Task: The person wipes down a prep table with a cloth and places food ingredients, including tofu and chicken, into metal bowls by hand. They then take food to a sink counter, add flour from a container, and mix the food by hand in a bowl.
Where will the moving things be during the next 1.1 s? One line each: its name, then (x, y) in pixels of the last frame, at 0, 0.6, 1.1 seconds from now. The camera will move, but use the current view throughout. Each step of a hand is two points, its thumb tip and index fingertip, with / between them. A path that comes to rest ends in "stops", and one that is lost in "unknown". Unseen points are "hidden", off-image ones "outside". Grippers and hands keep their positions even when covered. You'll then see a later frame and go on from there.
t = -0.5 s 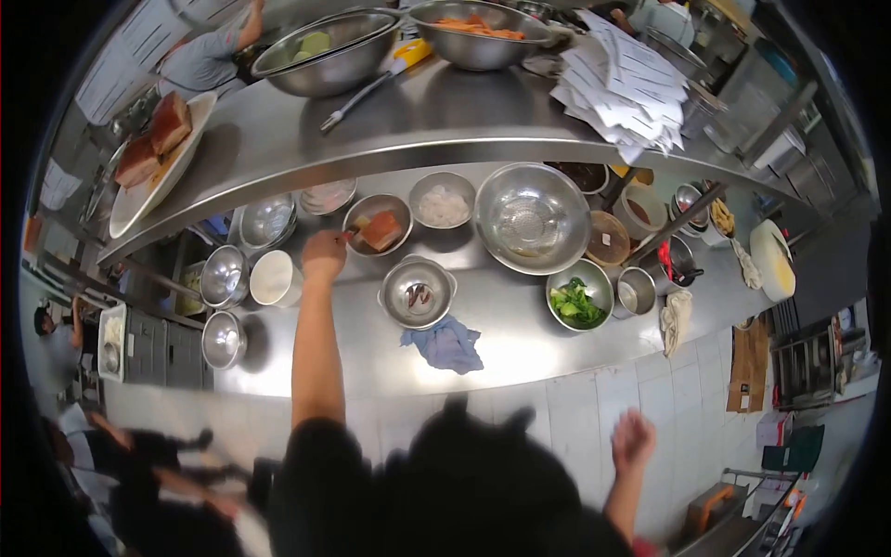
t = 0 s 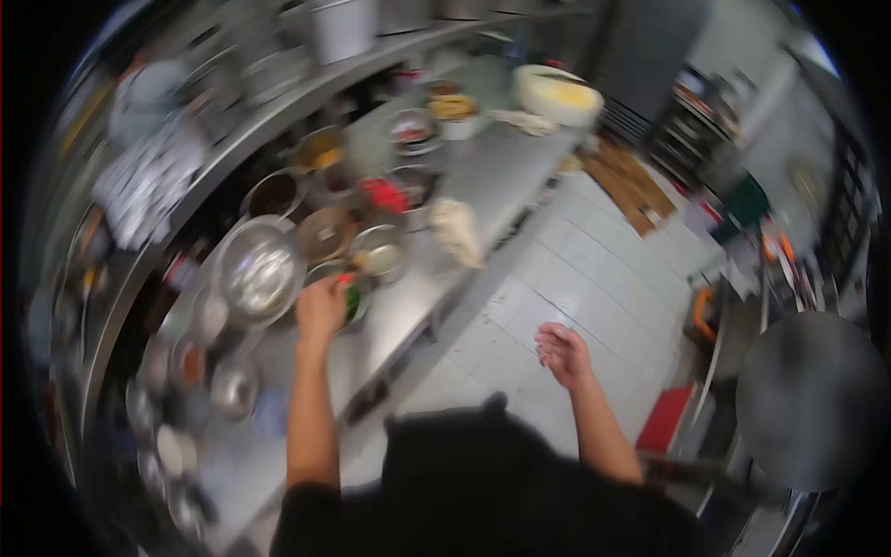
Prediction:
left hand: (342, 285)/(338, 284) (526, 335)/(523, 316) (557, 305)/(552, 297)
right hand: (559, 330)/(545, 330) (722, 311)/(715, 305) (770, 290)/(765, 284)

